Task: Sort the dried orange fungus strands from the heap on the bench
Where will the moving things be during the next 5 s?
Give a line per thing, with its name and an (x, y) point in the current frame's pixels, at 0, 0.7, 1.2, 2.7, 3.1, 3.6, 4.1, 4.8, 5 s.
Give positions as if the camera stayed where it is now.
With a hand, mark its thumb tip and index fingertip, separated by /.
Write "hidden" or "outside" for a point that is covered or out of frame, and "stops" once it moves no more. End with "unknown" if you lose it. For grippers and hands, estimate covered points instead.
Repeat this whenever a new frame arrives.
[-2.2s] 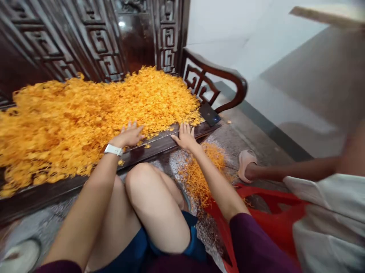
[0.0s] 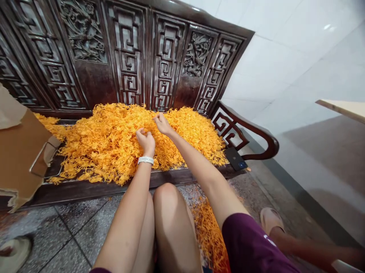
clump of orange strands: hidden hidden (192, 162) (173, 178) (167, 182) (193, 188) (224, 196) (273, 157) hidden
branched sprig of orange strands: hidden hidden hidden hidden hidden hidden hidden (215, 167) (198, 179)
left hand: (148, 133)/(144, 128) (156, 124)/(157, 131) (165, 130)/(167, 130) (149, 135)/(146, 135) (130, 144)/(124, 136) unknown
right hand: (154, 119)/(152, 118) (175, 143)/(177, 147) (186, 162)/(190, 157) (173, 170)/(171, 176) (170, 175)/(165, 179) unknown

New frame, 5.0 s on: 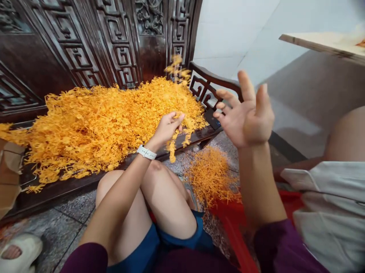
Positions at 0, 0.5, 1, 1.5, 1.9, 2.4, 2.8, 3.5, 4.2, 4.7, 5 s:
branched sprig of orange strands: (175, 140) (170, 143) (173, 143) (207, 152) (206, 146) (170, 131) (164, 128) (167, 136) (166, 133) (159, 131) (163, 134)
left hand: (186, 114)/(184, 119) (176, 127)/(175, 122) (188, 127)/(184, 135) (216, 139)/(214, 136) (213, 133)/(209, 136) (171, 116)/(170, 116) (161, 101)/(161, 107) (177, 105)/(176, 108) (163, 111)/(158, 113) (157, 103)/(156, 108) (165, 102)/(164, 108)
right hand: (250, 88)/(221, 93) (177, 126)/(180, 122) (203, 128)/(203, 136) (223, 132)/(219, 142) (212, 146)/(211, 157) (186, 163)/(194, 176) (195, 145)/(196, 147) (181, 114)/(187, 108) (172, 174)/(168, 176) (175, 117)/(173, 119) (175, 112)/(177, 114)

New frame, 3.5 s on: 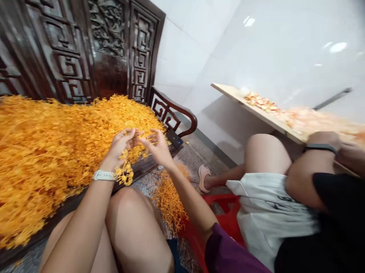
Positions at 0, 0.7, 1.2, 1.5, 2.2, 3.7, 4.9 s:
branched sprig of orange strands: (125, 163) (124, 158) (115, 157) (119, 162) (107, 157) (63, 152) (144, 157)
left hand: (136, 128)/(136, 130) (120, 133)/(114, 136) (112, 124)/(111, 130) (122, 125)/(121, 131) (101, 125)/(102, 127) (66, 127)/(71, 136) (155, 135)/(153, 135)
right hand: (142, 138)/(148, 130) (131, 220)/(125, 226) (133, 146)/(131, 147) (133, 139)/(137, 140) (98, 225)/(91, 229) (136, 128)/(131, 137) (152, 112)/(148, 127)

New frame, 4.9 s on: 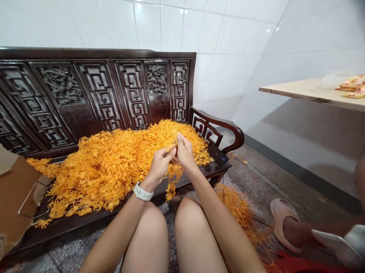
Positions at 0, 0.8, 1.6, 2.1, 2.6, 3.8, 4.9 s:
branched sprig of orange strands: (173, 168) (160, 173) (157, 171) (152, 176) (145, 184) (151, 168) (147, 162)
left hand: (179, 150)/(181, 151) (154, 145)/(151, 151) (166, 172)/(168, 170) (162, 166)/(155, 156) (148, 169)/(142, 158) (155, 164)/(155, 162) (148, 153)/(148, 155)
right hand: (178, 133)/(177, 145) (162, 165)/(165, 178) (159, 161)/(162, 166) (169, 155)/(168, 160) (199, 154)/(196, 162) (170, 154)/(166, 144) unknown

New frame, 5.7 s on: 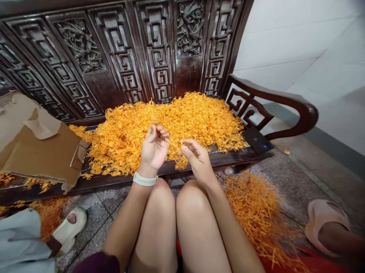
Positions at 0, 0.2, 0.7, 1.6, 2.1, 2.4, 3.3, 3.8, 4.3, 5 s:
branched sprig of orange strands: (177, 152) (171, 154) (174, 161) (187, 157) (188, 155) (186, 153) (190, 152) (190, 155) (185, 151) (182, 147)
left hand: (156, 125)/(158, 126) (153, 127)/(156, 127) (148, 126)/(153, 130) (194, 145)/(187, 142) (191, 145)/(193, 141) (188, 141)/(190, 138) (189, 138)/(179, 149) (190, 139)/(186, 144) (184, 139)/(184, 140) (174, 141)/(173, 140)
right hand: (181, 147)/(178, 143) (179, 150)/(176, 147) (182, 146)/(187, 134) (193, 145)/(200, 138) (188, 147)/(196, 134) (188, 147)/(188, 143) (202, 146)/(198, 150) (201, 160)/(193, 161) (191, 160)/(188, 163) (192, 151)/(190, 154)

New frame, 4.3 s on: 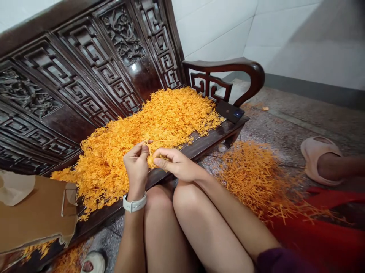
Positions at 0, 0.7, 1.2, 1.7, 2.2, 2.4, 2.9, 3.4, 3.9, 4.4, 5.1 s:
branched sprig of orange strands: (152, 155) (151, 151) (156, 150) (155, 153) (145, 158) (123, 143) (128, 154) (170, 146) (167, 155) (171, 158) (172, 152)
left hand: (148, 143)/(151, 144) (142, 148)/(143, 147) (153, 150)/(151, 149) (150, 150)/(149, 151) (136, 150)/(135, 158) (120, 155)/(120, 157) (117, 144)/(120, 146) (147, 126)/(151, 124) (162, 137)/(166, 143) (170, 140)/(170, 150) (151, 130)/(154, 139)
right hand: (153, 163)/(157, 166) (158, 152)/(160, 155) (162, 153)/(159, 147) (159, 154)/(162, 157) (153, 161)/(152, 166) (157, 201)/(159, 211) (171, 128)/(162, 130) (187, 132)/(183, 130) (191, 135)/(184, 126) (171, 152)/(172, 147) (221, 121)/(214, 148)

